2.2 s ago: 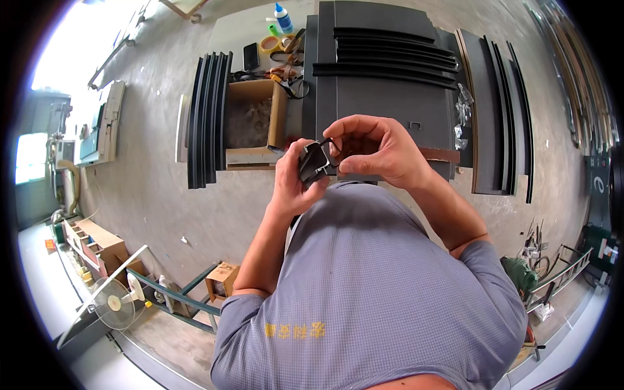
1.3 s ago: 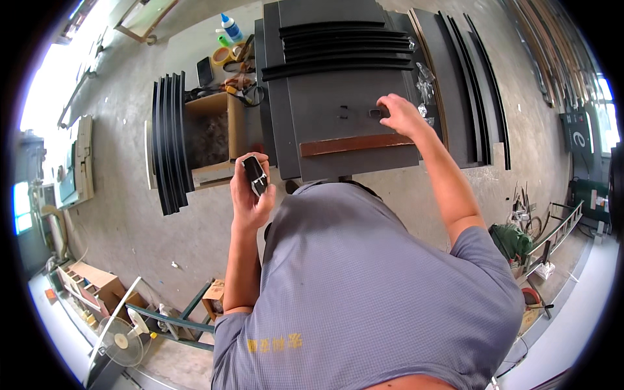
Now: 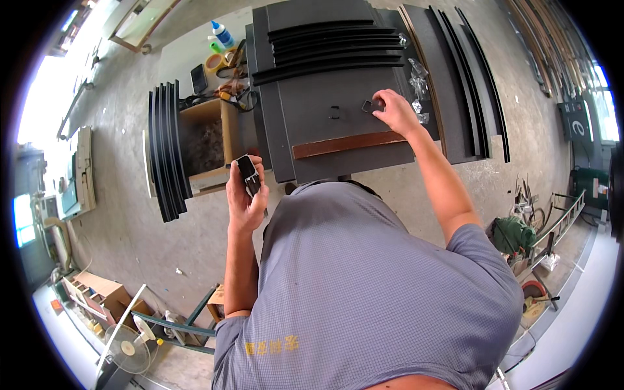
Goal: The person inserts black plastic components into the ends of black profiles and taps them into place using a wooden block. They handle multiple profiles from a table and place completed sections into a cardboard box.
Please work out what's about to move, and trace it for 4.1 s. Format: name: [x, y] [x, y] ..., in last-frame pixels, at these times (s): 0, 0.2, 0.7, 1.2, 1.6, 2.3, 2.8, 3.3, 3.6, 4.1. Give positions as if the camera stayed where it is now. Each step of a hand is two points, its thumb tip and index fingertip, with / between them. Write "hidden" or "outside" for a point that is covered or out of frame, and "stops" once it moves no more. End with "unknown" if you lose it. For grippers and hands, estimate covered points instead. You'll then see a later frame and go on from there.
black channel profile: [249, 175] [251, 178] [265, 164] [256, 155] [262, 157] [267, 179] [268, 179] [268, 183] [269, 182] [272, 177]
small black plastic end insert: [371, 105] [371, 107] [290, 153] [271, 150] [276, 157] [289, 163] stops
left hand: [266, 186]/[254, 160] [269, 188]/[253, 158] [289, 168]/[271, 155] [282, 160]/[260, 141] [286, 167]/[263, 141] [293, 187]/[274, 160] [291, 186]/[273, 162] [292, 189]/[274, 166] [291, 190]/[273, 168] [297, 181]/[271, 169]
right hand: [376, 114]/[376, 101] [370, 113]/[372, 99] [308, 163]/[291, 144] [294, 180]/[272, 149] [293, 183]/[274, 151] [297, 178]/[281, 145] [295, 177]/[277, 148] [296, 181]/[279, 152] stops

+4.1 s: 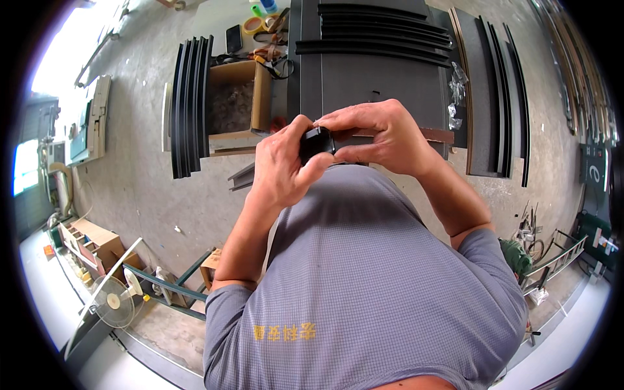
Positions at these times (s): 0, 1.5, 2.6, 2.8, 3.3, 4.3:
black channel profile: [308, 149] [300, 138] [299, 135] [220, 119] [208, 121] [493, 133]
reddish-brown wooden block: [375, 132] [375, 79] [429, 81] [343, 119] [443, 157] [547, 204]
small black plastic end insert: [329, 140] [317, 125] [311, 123] hidden hidden hidden
left hand: [336, 158]/[308, 140] [306, 141]/[294, 128] [302, 140]/[295, 124] [232, 124]/[226, 119] [114, 168]/[115, 153] [368, 102]/[382, 94]
right hand: [335, 159]/[323, 125] [379, 123]/[384, 107] [382, 127]/[386, 110] [377, 133]/[377, 139] [425, 116]/[394, 80] [558, 164]/[538, 127]

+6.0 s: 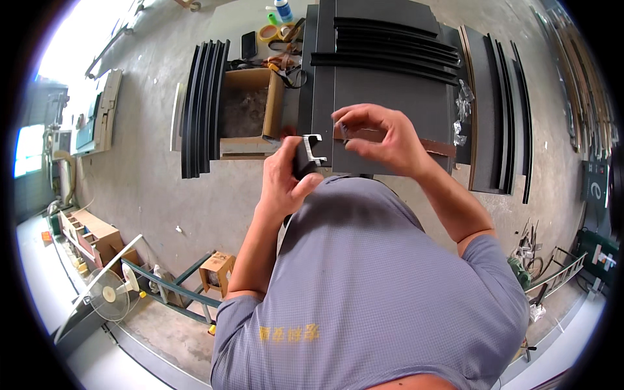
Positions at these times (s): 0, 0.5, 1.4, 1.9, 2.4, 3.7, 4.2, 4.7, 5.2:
black channel profile: [305, 161] [310, 166] [311, 169] [311, 167] [279, 162] [295, 156] [300, 155] [303, 154] [314, 162]
reddish-brown wooden block: [385, 137] [385, 137] [385, 137] [385, 137] [385, 137] [405, 97] [338, 146] [336, 139] [367, 89]
small black plastic end insert: [344, 134] [331, 150] [322, 162] [320, 162] [276, 153] [304, 146] hidden hidden hidden
left hand: [319, 175]/[304, 148] [329, 179]/[312, 156] [333, 181]/[314, 154] [339, 182]/[311, 158] [272, 158]/[281, 167] [310, 163]/[294, 146] [301, 157]/[295, 140] [307, 159]/[298, 142] [332, 168]/[333, 132]
right hand: [350, 146]/[343, 121] [342, 164]/[329, 136] [333, 174]/[324, 144] [329, 176]/[321, 149] [392, 151]/[385, 122] [396, 131]/[405, 129] [385, 151]/[387, 140] [380, 155]/[382, 145] [382, 135]/[379, 115]

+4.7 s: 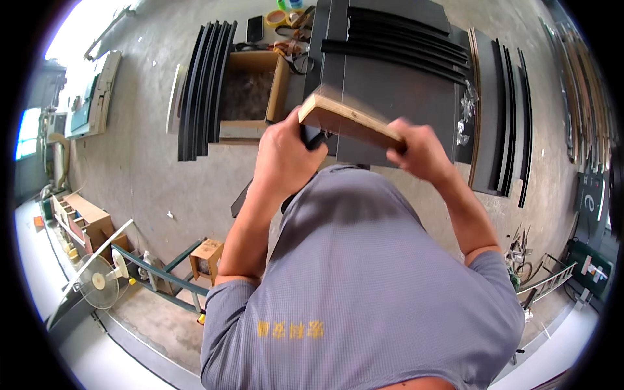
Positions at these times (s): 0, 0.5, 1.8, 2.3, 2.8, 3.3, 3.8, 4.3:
black channel profile: [310, 139] [320, 149] [235, 81] [236, 82] [234, 71] [234, 71] [232, 79] [234, 80]
reddish-brown wooden block: [357, 124] [398, 73] [410, 133] [390, 134] [401, 137] [406, 143] [404, 143] [409, 139]
black channel profile: [220, 83] [220, 83] [220, 83] [220, 83] [220, 83] [221, 72] [251, 66] [243, 68]
left hand: [316, 145]/[307, 126] [340, 156]/[343, 119] [251, 78]/[233, 62] [241, 74]/[228, 72] [223, 80]/[221, 83] [224, 81]/[221, 83] [252, 84]/[247, 87] [244, 87]/[240, 90]
right hand: [389, 146]/[392, 136] [394, 126]/[392, 105] [412, 139]/[418, 128] [401, 144]/[406, 133] [401, 151]/[406, 140] [402, 154]/[408, 144] [401, 156]/[407, 145] [414, 154]/[422, 137]

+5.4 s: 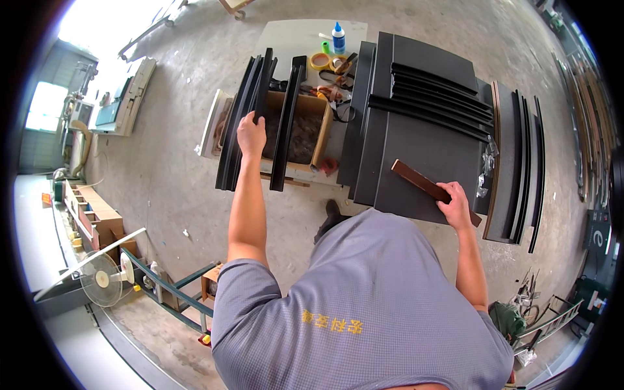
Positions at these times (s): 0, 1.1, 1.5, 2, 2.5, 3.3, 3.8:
black channel profile: [258, 107] [260, 116] [253, 121] stops
left hand: [261, 117]/[255, 112] [261, 121]/[238, 115] [227, 127]/[222, 124] [224, 126]/[222, 121] [236, 121]/[231, 118] [238, 126]/[230, 124] [254, 120]/[245, 118]

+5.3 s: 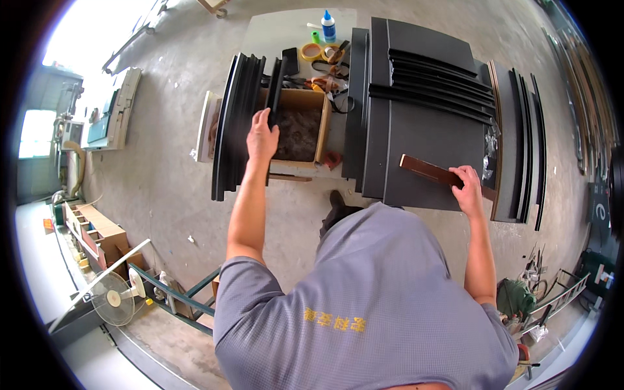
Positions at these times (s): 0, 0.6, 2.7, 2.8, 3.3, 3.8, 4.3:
small clear plastic parts bag: hidden hidden [425, 141] [422, 146] [420, 158] [420, 158] hidden
left hand: [276, 127]/[268, 110] [298, 139]/[297, 136] [440, 133]/[440, 128] [444, 132]/[444, 130] [437, 129]/[435, 127] [441, 130]/[439, 129] [442, 131]/[439, 131]
right hand: [455, 187]/[453, 170] [456, 183]/[451, 168] [452, 144]/[451, 139] [451, 145]/[450, 140] [448, 143]/[443, 144] [446, 137]/[442, 138] [441, 142]/[440, 140]

